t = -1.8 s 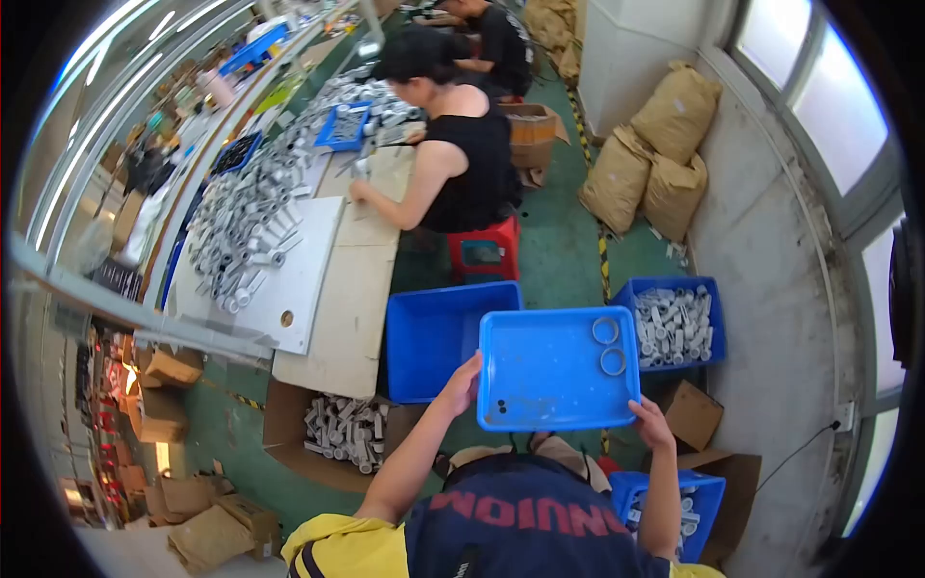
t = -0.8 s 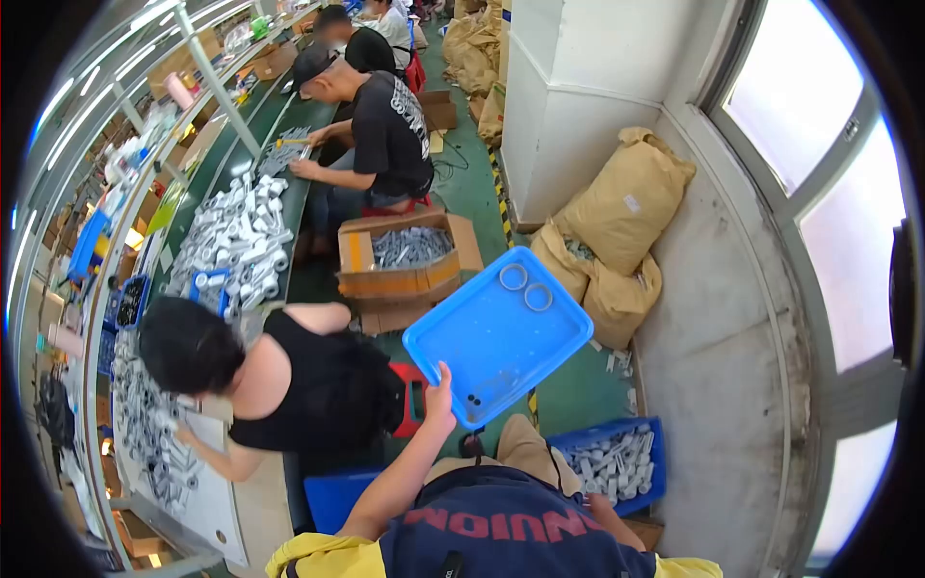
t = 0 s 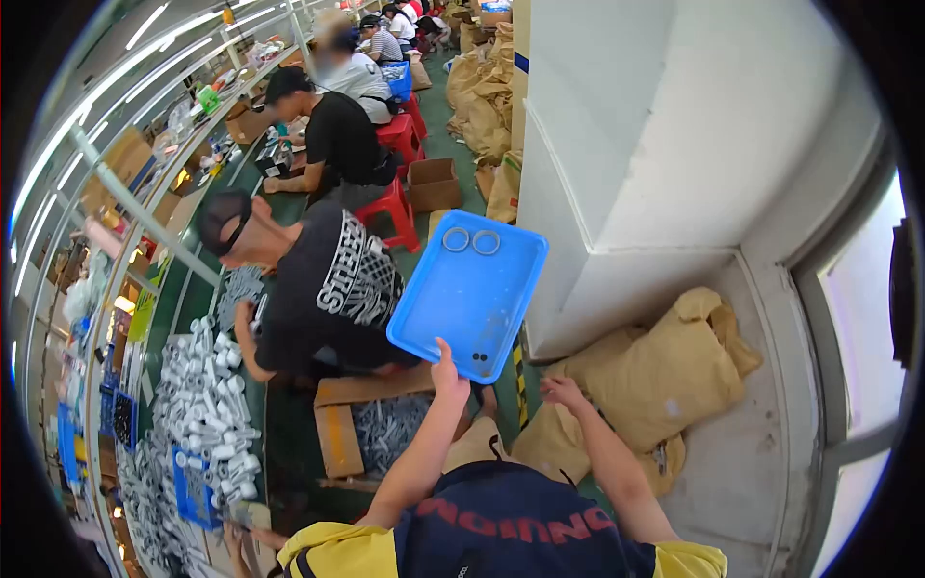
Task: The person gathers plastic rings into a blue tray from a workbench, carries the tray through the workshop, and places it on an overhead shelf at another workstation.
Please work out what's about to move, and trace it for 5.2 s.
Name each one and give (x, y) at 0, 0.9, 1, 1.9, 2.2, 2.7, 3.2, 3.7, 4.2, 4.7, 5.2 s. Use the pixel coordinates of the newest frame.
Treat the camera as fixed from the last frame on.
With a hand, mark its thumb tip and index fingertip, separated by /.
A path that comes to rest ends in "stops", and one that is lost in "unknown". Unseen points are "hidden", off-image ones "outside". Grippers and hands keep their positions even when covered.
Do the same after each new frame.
blue plastic tray: (468, 295) (396, 169) (398, 157) (411, 87) (415, 73) (422, 71) (422, 59) (423, 48) (427, 38) (428, 36) (412, 34)
left hand: (440, 340)/(447, 336) (386, 157)/(392, 165) unknown
right hand: (545, 379)/(541, 382) (480, 184)/(481, 188) (477, 167)/(478, 171) (499, 128)/(499, 131) (486, 102)/(486, 105) (468, 94)/(468, 95) (466, 80)/(466, 81) (448, 44)/(447, 46) (445, 47)/(447, 49) (451, 40)/(451, 41) (438, 36)/(437, 37)

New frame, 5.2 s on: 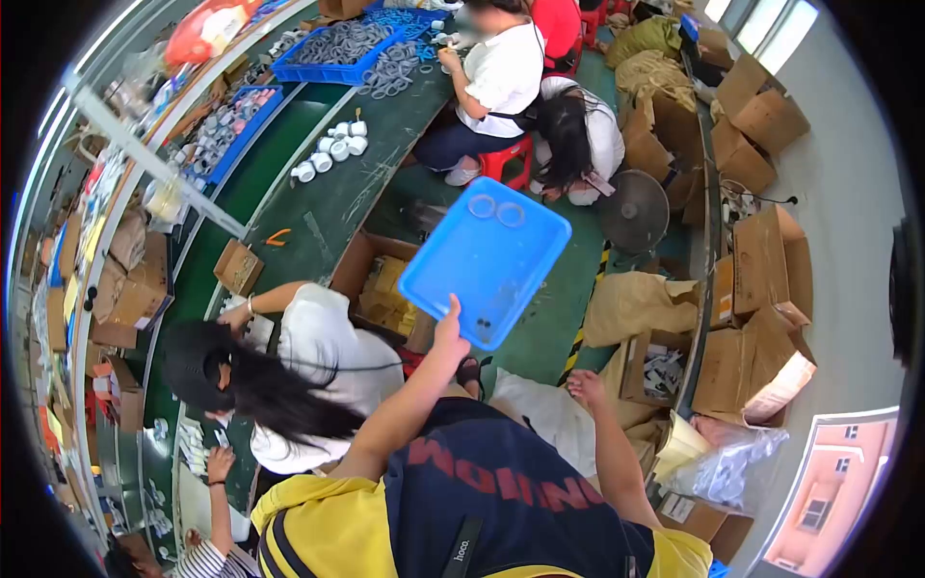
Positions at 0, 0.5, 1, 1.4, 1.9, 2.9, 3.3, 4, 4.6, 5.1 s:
blue plastic tray: (486, 262) (383, 189) (405, 192) (422, 142) (409, 123) stops
handful of gray plastic rings: hidden hidden hidden hidden hidden hidden (349, 45) (372, 72) (395, 103) (395, 103)
left hand: (452, 295)/(464, 298) (384, 209)/(397, 207) (422, 197)/(430, 197) (415, 145)/(420, 154) (379, 143)/(375, 157) (338, 169)/(325, 182) stops
right hand: (577, 372)/(571, 372) (576, 269)/(571, 272) (496, 142)/(492, 149) (457, 111)/(464, 103) (425, 120)/(430, 110) (349, 57)/(339, 37) (344, 52)/(338, 43) (373, 71)/(370, 63) (360, 70)/(360, 48) (339, 54)/(342, 33)

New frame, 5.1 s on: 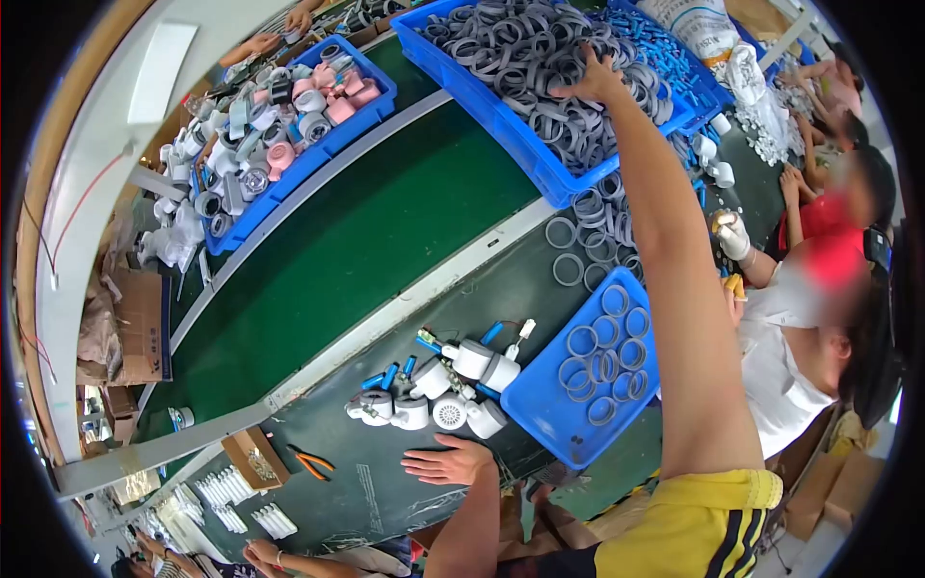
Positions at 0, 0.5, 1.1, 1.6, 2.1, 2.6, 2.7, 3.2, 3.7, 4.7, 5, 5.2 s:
handful of gray plastic rings: (575, 75) (584, 81) (608, 144) (593, 358) hidden hidden hidden hidden hidden hidden hidden hidden
single gray plastic ring: hidden (413, 187) (413, 187) (413, 187) (398, 196) (561, 273) (601, 318) hidden hidden hidden hidden hidden
handful of gray plastic rings: hidden hidden hidden hidden hidden hidden hidden hidden (512, 65) (656, 260) (595, 370) (563, 392)
right hand: (555, 94)/(582, 43) (583, 96)/(585, 61) (616, 158)/(607, 121) (604, 375)/(592, 323) (401, 221)/(401, 181) (542, 309)/(559, 277) (601, 356)/(609, 320) (503, 101)/(494, 51) (520, 88)/(496, 65) (664, 290)/(654, 267) (596, 394)/(593, 368) (587, 418)/(578, 373)

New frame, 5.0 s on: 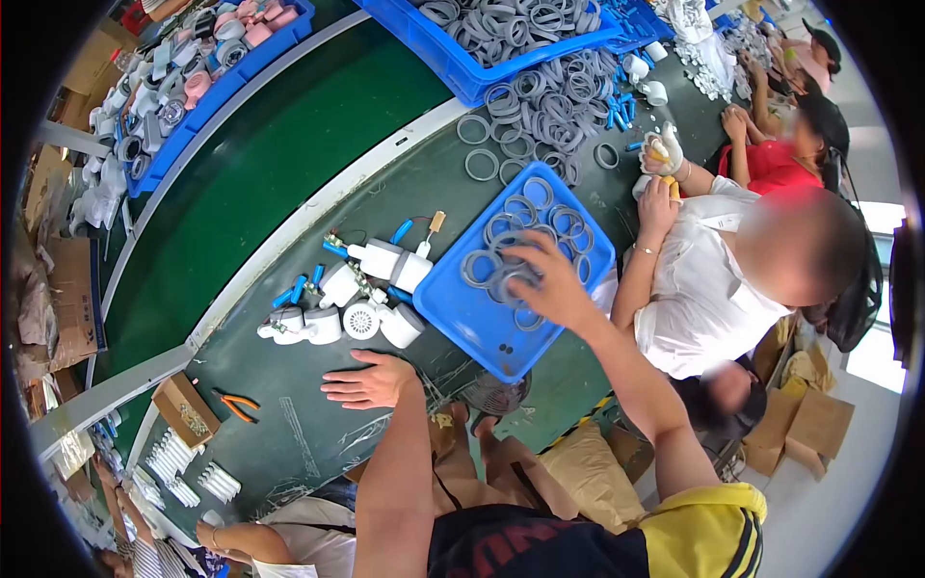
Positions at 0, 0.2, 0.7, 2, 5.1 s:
handful of gray plastic rings: (517, 269) (484, 295) (484, 295) hidden hidden
right hand: (518, 285)/(511, 254) (510, 312)/(493, 256) (495, 40)/outside (487, 24)/(494, 1) (540, 130)/(545, 100)

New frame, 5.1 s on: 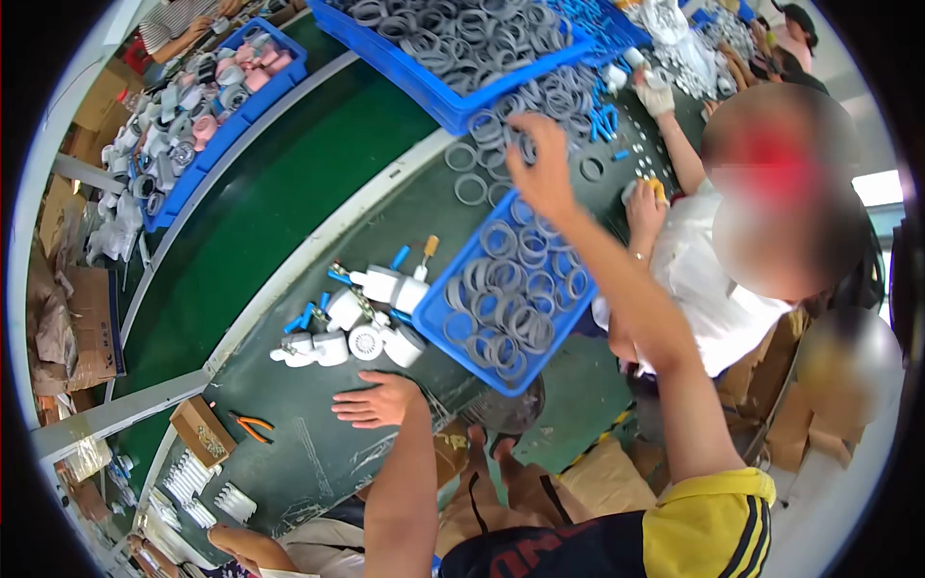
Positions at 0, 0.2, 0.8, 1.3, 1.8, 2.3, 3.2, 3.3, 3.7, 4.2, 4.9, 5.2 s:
blue plastic tray: (507, 292) (507, 292) (507, 292) (507, 292) (507, 292) (507, 292) (507, 292) (507, 292) (507, 292) (510, 288) (507, 296) (504, 328)
handful of gray plastic rings: hidden hidden (507, 36) (506, 44) (506, 42) (504, 48) (517, 226) (510, 262) (539, 268) (522, 260) hidden hidden
right hand: (512, 151)/(512, 121) (482, 63)/(507, 15) (484, 43)/(523, 17) (491, 31)/(502, 27) (498, 4)/(487, 25) (501, 20)/(497, 23) (524, 191)/(502, 190) (515, 245)/(507, 237) (540, 267)/(545, 249) (546, 273)/(526, 226) (606, 385)/(610, 354) (648, 465)/(651, 451)

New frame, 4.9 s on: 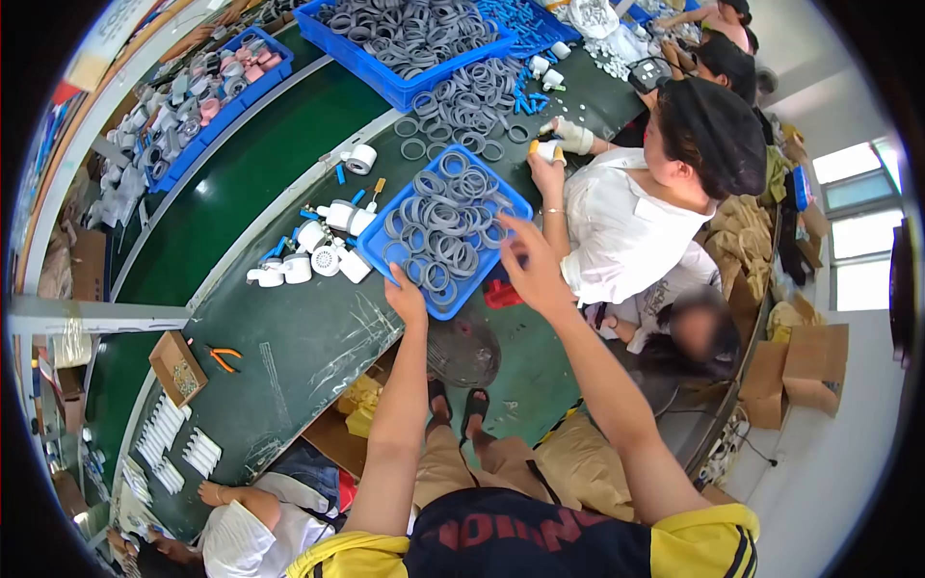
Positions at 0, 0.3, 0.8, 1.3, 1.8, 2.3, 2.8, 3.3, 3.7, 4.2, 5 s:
blue plastic tray: (444, 231) (437, 245) (364, 477) outside outside outside outside outside outside outside hidden
left hand: (393, 264)/(396, 265) (365, 304)/(374, 297) (346, 567)/(358, 547) outside outside outside outside outside outside unknown
right hand: (508, 251)/(505, 221) (580, 355)/(578, 338) (506, 389)/(497, 381) (396, 549)/(397, 548) outside outside outside outside outside unknown

